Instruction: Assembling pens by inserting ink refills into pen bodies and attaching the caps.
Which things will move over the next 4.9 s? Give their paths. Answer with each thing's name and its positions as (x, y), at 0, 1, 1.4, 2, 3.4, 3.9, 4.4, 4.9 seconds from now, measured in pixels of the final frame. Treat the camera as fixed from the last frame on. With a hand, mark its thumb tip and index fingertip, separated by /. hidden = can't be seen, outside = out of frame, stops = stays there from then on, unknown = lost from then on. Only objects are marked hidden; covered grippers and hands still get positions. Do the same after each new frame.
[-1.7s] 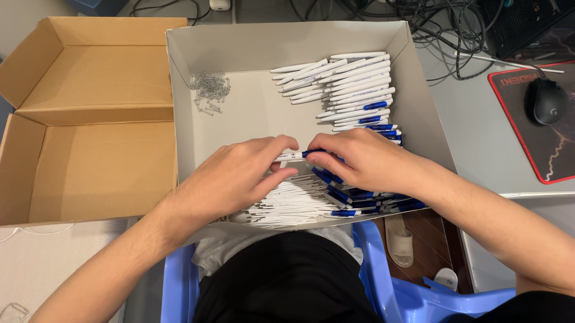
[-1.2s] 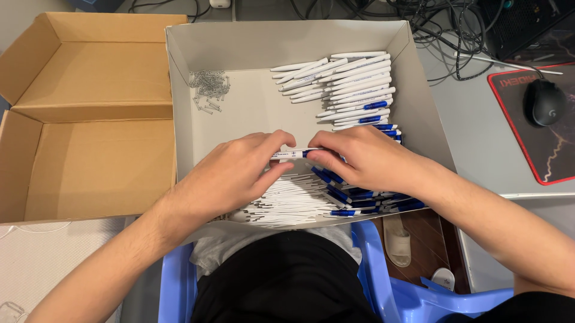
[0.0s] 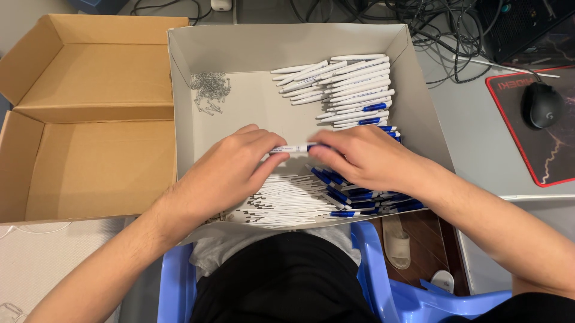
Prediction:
white pen with blue cap: (289, 149) (296, 142) (300, 144) (297, 150) (136, 145) (149, 150) (168, 163) (171, 167)
left hand: (280, 154)/(283, 152) (273, 143)/(291, 139) (261, 145)/(291, 140) (250, 153)/(281, 154) (135, 144)/(136, 102) (146, 147)/(143, 107) (163, 157)/(159, 157) (205, 120)/(194, 111)
right hand: (312, 148)/(313, 154) (319, 134)/(322, 167) (321, 147)/(322, 164) (317, 153)/(324, 167) (338, 136)/(339, 145) (341, 144)/(341, 150) (348, 133)/(351, 135) (293, 162)/(304, 168)

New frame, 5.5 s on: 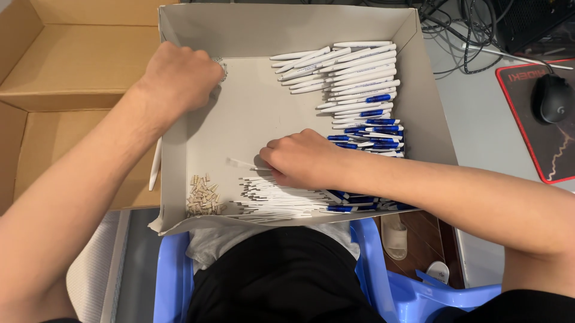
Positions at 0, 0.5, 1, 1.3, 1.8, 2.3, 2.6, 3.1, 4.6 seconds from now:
thin white ink refill: (261, 170) (269, 151) (315, 124) (317, 127) (315, 145) (305, 162) (304, 161) (297, 169) (295, 157)
small metal spring: hidden hidden hidden hidden (262, 159) (273, 169) (274, 168) (284, 171) (283, 160)
left hand: (194, 85)/(199, 89) (193, 86)/(198, 96) (219, 74)/(214, 76) (255, 137)/(257, 137) (253, 162)/(258, 162) (265, 172)/(259, 176) (268, 171)/(262, 174) (272, 173)/(261, 183) (279, 163)/(271, 169)
right hand: (278, 168)/(279, 165) (279, 157)/(278, 153) (317, 133)/(318, 137) (321, 133)/(320, 132) (314, 149)/(309, 146) (312, 165)/(301, 161) (315, 162)/(300, 160) (309, 171)/(297, 168) (308, 159)/(289, 158)

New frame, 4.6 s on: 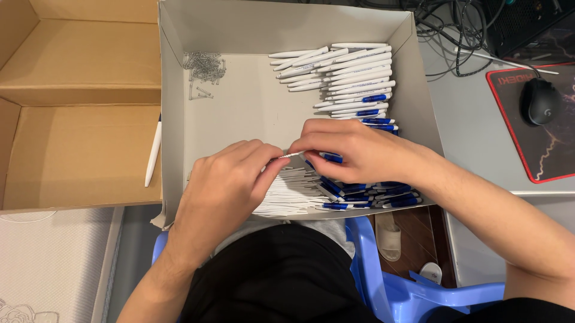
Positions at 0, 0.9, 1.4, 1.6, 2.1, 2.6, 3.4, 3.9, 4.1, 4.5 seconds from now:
thin white ink refill: (296, 153) (295, 162) (290, 171) (287, 178) (284, 161) (264, 148) (265, 145) (264, 149) stops
small metal spring: (285, 156) (285, 163) (284, 172) (282, 181) (274, 163) (267, 144) (269, 141) (269, 144) stops
left hand: (280, 159)/(272, 165) (288, 166)/(286, 160) (289, 170)/(289, 170) (288, 175)/(289, 176) (274, 167)/(276, 163) (265, 150)/(273, 148) (266, 152)/(267, 151) stops
right hand: (309, 155)/(290, 154) (304, 166)/(302, 170) (302, 173)/(302, 170) (302, 178)/(303, 174) (302, 171)/(289, 159) (309, 167)/(308, 159) (313, 151)/(317, 146) (337, 91)/(339, 93) (339, 85)/(341, 90) (345, 72)/(350, 80)

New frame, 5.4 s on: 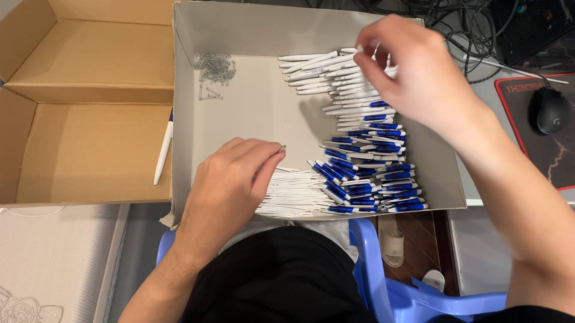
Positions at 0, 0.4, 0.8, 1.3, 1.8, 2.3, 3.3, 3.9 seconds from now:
white pen barrel: (361, 50) (333, 113) (333, 111) (318, 126) (302, 147) (317, 139) (278, 129) (270, 152)
left hand: (278, 157)/(279, 160) (276, 153)/(278, 152) (275, 153)/(278, 152) (268, 150)/(275, 138) (240, 155)/(286, 120) (345, 166)/(354, 115) (271, 146)/(283, 138) (270, 163)/(274, 154)
right hand: (363, 54)/(364, 53) (356, 93)/(362, 87) (359, 93)/(367, 87) (348, 115)/(357, 111) (321, 154)/(308, 149) (321, 152)/(317, 145) (329, 152)/(327, 148) (323, 148)/(314, 137)

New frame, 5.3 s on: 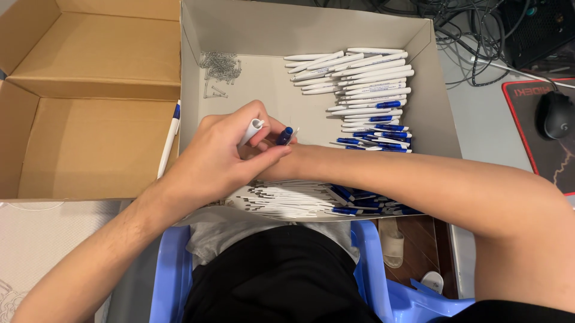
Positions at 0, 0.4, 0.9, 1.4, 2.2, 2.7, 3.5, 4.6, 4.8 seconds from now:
white pen barrel: (252, 131) (250, 133) (252, 136) (269, 144) (276, 161) stops
blue pen cap with white clip: (286, 135) (284, 137) (287, 135) (292, 152) (294, 166) stops
small beige plastic click piece: hidden hidden hidden (332, 114) (304, 149) (306, 151) (305, 158) (307, 158) hidden
left hand: (288, 148)/(251, 145) (285, 150)/(263, 144) (287, 150)/(256, 149) (291, 169)/(270, 156) (290, 181)/(273, 168) stops
right hand: (241, 158)/(249, 161) (244, 152)/(256, 153) (267, 158)/(275, 157) (339, 118)/(332, 115) (317, 155)/(306, 150) (316, 152)/(308, 152) (310, 158)/(305, 158) (308, 161)/(301, 154) (305, 162)/(303, 156)

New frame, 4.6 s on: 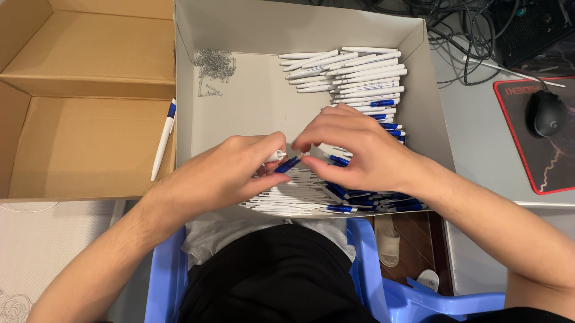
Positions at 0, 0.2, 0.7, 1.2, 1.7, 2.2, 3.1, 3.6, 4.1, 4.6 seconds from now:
white pen barrel: (275, 156) (274, 156) (274, 155) (260, 136) (283, 166) (285, 170) (287, 170) (305, 168) (296, 170) (305, 174)
blue pen cap with white clip: (287, 165) (287, 164) (290, 165) (349, 121) (329, 163) (322, 163) stops
left hand: (284, 180)/(267, 165) (285, 180)/(267, 164) (285, 179)/(266, 165) (269, 145)/(269, 123) (292, 172)/(291, 161) (296, 175)/(292, 164) (296, 174)/(294, 164) (300, 169)/(305, 164) (305, 176)/(302, 167) (310, 181)/(312, 166)
right hand: (303, 158)/(297, 152) (301, 159)/(299, 154) (298, 170)/(294, 159) (346, 128)/(328, 120) (333, 167)/(317, 157) (326, 167)/(311, 158) (326, 170)/(308, 158) (327, 173)/(323, 163) (323, 171)/(314, 168) (329, 167)/(339, 193)

